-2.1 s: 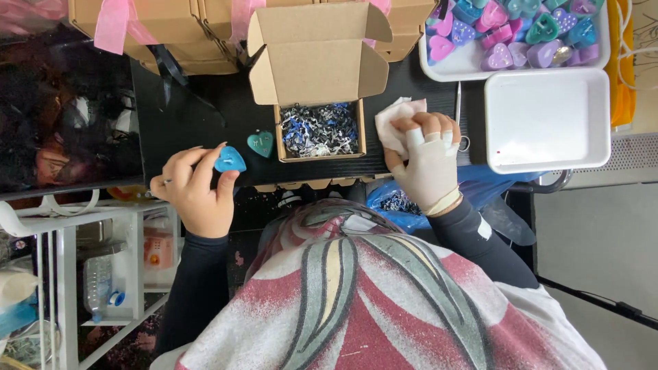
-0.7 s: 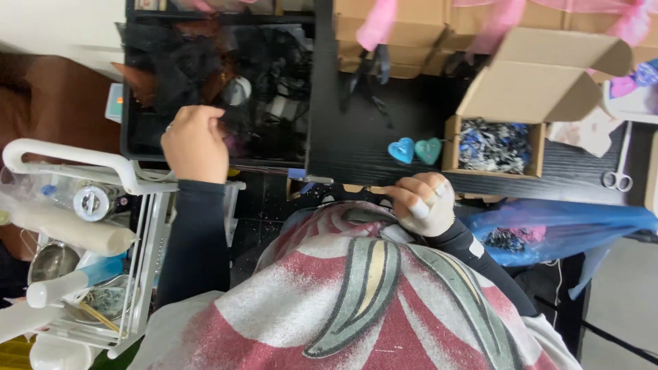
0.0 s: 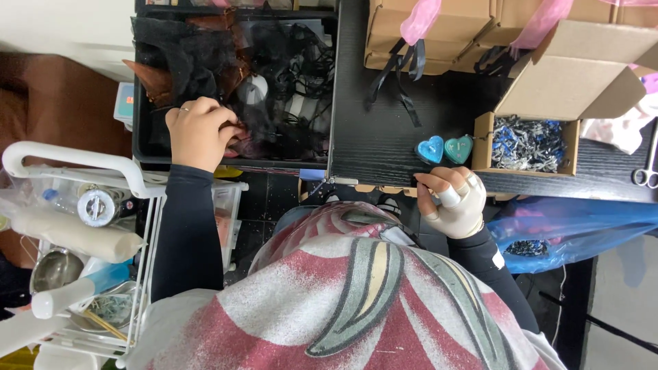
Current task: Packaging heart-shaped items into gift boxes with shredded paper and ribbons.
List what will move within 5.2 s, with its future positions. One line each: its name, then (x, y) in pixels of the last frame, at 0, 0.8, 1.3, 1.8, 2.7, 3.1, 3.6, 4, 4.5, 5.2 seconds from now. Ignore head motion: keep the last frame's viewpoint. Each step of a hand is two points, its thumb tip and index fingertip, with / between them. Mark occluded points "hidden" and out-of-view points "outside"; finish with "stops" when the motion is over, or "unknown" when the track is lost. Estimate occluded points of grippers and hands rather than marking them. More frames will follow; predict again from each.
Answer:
blue heart-shaped candle: (431, 150) (431, 150) (431, 150) (431, 150) (431, 150) (431, 150) (431, 150) (431, 150) (425, 154) (434, 186)
brown organza pouch: (232, 74) (232, 74) (232, 74) (249, 71) (428, 159) (435, 182) (415, 188) (418, 187) (406, 158) (430, 168)
left hand: (237, 128)/(231, 121) (226, 81)/(228, 77) (230, 84)/(228, 79) (245, 89)/(234, 90) (393, 182)/(373, 173) (396, 185)/(386, 180) (403, 215)/(401, 119) (395, 213)/(414, 169) (376, 172)/(391, 135) (396, 182)/(414, 146)
right hand: (421, 181)/(421, 179) (422, 178)/(422, 175) (420, 179)/(419, 176) (421, 179)/(421, 176) (413, 192)/(434, 174) (401, 198)/(424, 200) (401, 204)/(422, 207) (409, 225)/(423, 197) (451, 167)/(428, 140) (426, 203)/(442, 169)

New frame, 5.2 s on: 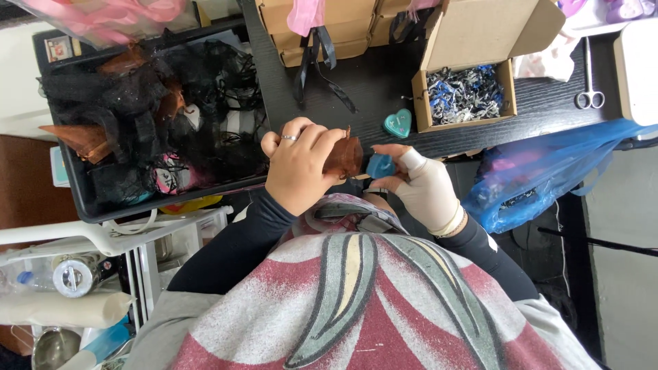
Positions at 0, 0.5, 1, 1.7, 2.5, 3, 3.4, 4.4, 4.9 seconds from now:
blue heart-shaped candle: (380, 166) (354, 157) (342, 157) (326, 158) (330, 161) (338, 160) (340, 166) (479, 98) (485, 93)
brown organza pouch: (344, 157) (339, 158) (338, 156) (331, 164) (337, 153) (351, 157) (352, 156) (500, 83) (519, 72)
left hand: (341, 174)/(342, 135) (339, 172)/(340, 138) (340, 167)/(333, 129) (333, 135)/(341, 125) (325, 110)/(323, 98) (329, 108)/(323, 110) (339, 111)/(333, 112) (351, 103)/(344, 95) (350, 102)/(344, 95)
right hand: (374, 186)/(378, 150) (351, 180)/(354, 135) (330, 184)/(332, 135) (340, 162)/(333, 137) (361, 166)/(371, 133) (368, 172)/(367, 136) (354, 158)/(357, 147) (494, 75)/(497, 62) (495, 101)/(510, 62)

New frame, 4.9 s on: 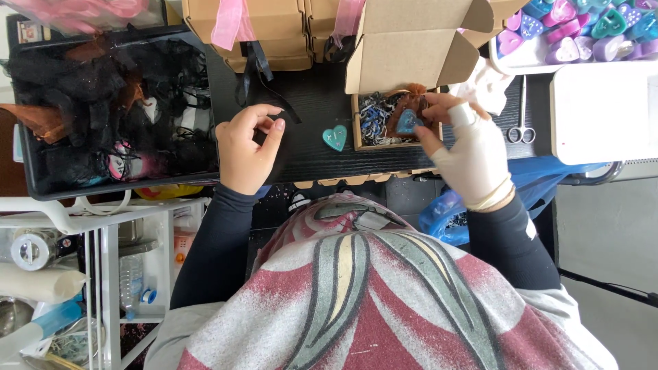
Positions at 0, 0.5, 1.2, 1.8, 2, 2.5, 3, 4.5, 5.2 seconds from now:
blue heart-shaped candle: (408, 122) (394, 120) stops
teal heart-shaped candle: (335, 138) (335, 138) (335, 138) (335, 138) (335, 138) (335, 138) (331, 152) (373, 173) (358, 174)
brown organza pouch: (407, 114) (392, 110) stops
brown organza pouch: hidden hidden hidden hidden hidden (256, 112) (284, 117) (305, 186) (318, 199)
left hand: (282, 122)/(277, 114) (282, 123)/(278, 115) (279, 125)/(276, 118) (281, 124)/(278, 117) (281, 125)/(278, 117) (319, 155)/(306, 123) (343, 174)/(330, 139) (300, 177)/(285, 128) (325, 179)/(322, 137)
right hand: (420, 131)/(432, 95) (389, 172)/(444, 103) (339, 172)/(362, 120) (332, 166)/(360, 114) (334, 163)/(364, 113) (362, 159)/(388, 132) (368, 174)/(380, 157) (377, 193)/(367, 140) (368, 191)/(357, 119)

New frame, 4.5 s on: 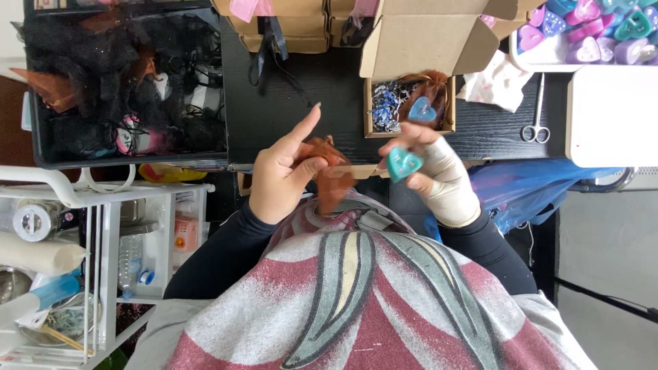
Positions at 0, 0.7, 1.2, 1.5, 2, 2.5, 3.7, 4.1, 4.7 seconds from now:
teal heart-shaped candle: (402, 163) (388, 163) (382, 172) (395, 162) (368, 181) (348, 157) (318, 147) (320, 153) (325, 160)
brown organza pouch: (330, 173) (342, 186) (335, 183) (354, 193) (340, 175) (328, 158) (325, 143) (328, 144) (327, 150)
left hand: (327, 163)/(315, 111) (350, 167)/(349, 125) (337, 156)/(339, 118) (337, 157)/(344, 128) (350, 203)/(351, 128) (329, 172)/(343, 117) (339, 160)/(340, 111) (322, 117)/(326, 103) (334, 140)/(316, 84)
right hand: (405, 184)/(399, 130) (399, 180)/(391, 107) (393, 190)/(382, 118) (399, 183)/(409, 109) (361, 198)/(385, 143) (342, 178)/(348, 136) (335, 153)/(330, 130) (344, 161)/(347, 137) (354, 166)/(350, 149)

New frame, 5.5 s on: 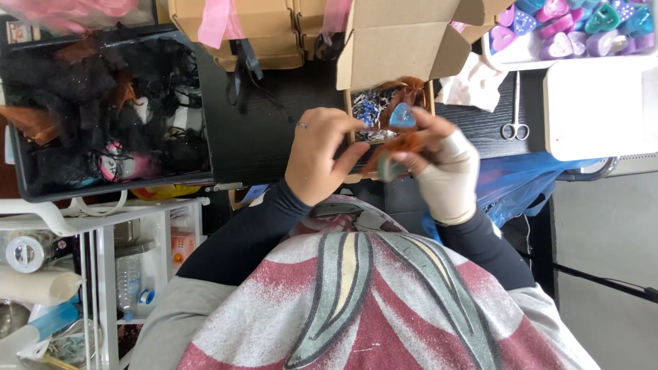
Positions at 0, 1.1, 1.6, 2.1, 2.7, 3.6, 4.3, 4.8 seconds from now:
teal heart-shaped candle: (388, 166) (360, 138) (359, 133) (360, 135) (359, 133) (356, 145) stops
brown organza pouch: (397, 155) (355, 129) (356, 127) (356, 129) (357, 129) (352, 140) (351, 143) (351, 136)
small cardboard gift box with shredded paper: (390, 113) (378, 137) (380, 137) (380, 135) (381, 135) (382, 144) (377, 144) (372, 141)
left hand: (366, 149)/(356, 126) (348, 167)/(346, 161) (348, 167)/(349, 160) (351, 145)/(339, 113) (379, 159)/(345, 123) (360, 168)/(335, 117) (369, 176)/(338, 127) (327, 185)/(330, 137)
right hand: (395, 157)/(410, 114) (362, 139)/(355, 103) (371, 135)/(353, 105) (371, 138)/(357, 109) (370, 145)/(360, 117) (355, 166)/(350, 122) (361, 165)/(356, 122) (382, 163)/(399, 130)

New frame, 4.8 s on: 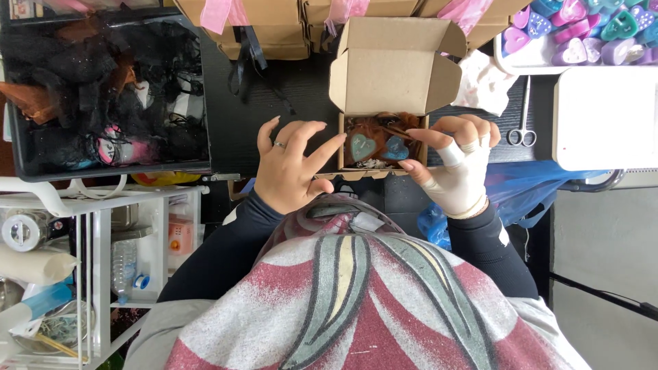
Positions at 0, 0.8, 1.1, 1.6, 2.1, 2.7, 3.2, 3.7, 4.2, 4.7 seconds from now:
blue heart-shaped candle: (396, 149) (396, 149) (400, 151) (395, 168) (400, 183) hidden hidden hidden hidden hidden
teal heart-shaped candle: (362, 147) (362, 147) (367, 148) (361, 166) (358, 172) hidden hidden hidden hidden hidden
brown organza pouch: (397, 138) (397, 138) (401, 142) (397, 159) (401, 173) hidden hidden hidden hidden hidden
brown organza pouch: (363, 139) (363, 139) (367, 139) (363, 158) (362, 166) hidden hidden hidden hidden hidden
small cardboard gift box with shredded paper: (383, 144) (383, 143) (387, 144) (381, 160) (384, 173) (382, 184) (377, 164) (381, 171) (378, 169) (380, 176)
left hand: (336, 186)/(341, 137) (353, 172)/(337, 128) (367, 182)/(334, 122) (359, 192)/(321, 116) (358, 207)/(342, 121) (356, 219)/(341, 138) (359, 197)/(319, 118) (358, 199)/(337, 121) (356, 195)/(324, 115) (358, 201)/(351, 171)
right hand: (392, 167)/(412, 134) (383, 186)/(413, 137) (388, 186)/(421, 138) (438, 172)/(464, 99) (404, 228)/(440, 126) (400, 214)/(410, 162) (394, 178)/(452, 111) (401, 194)/(439, 113) (393, 186)/(445, 108) (402, 195)/(421, 173)

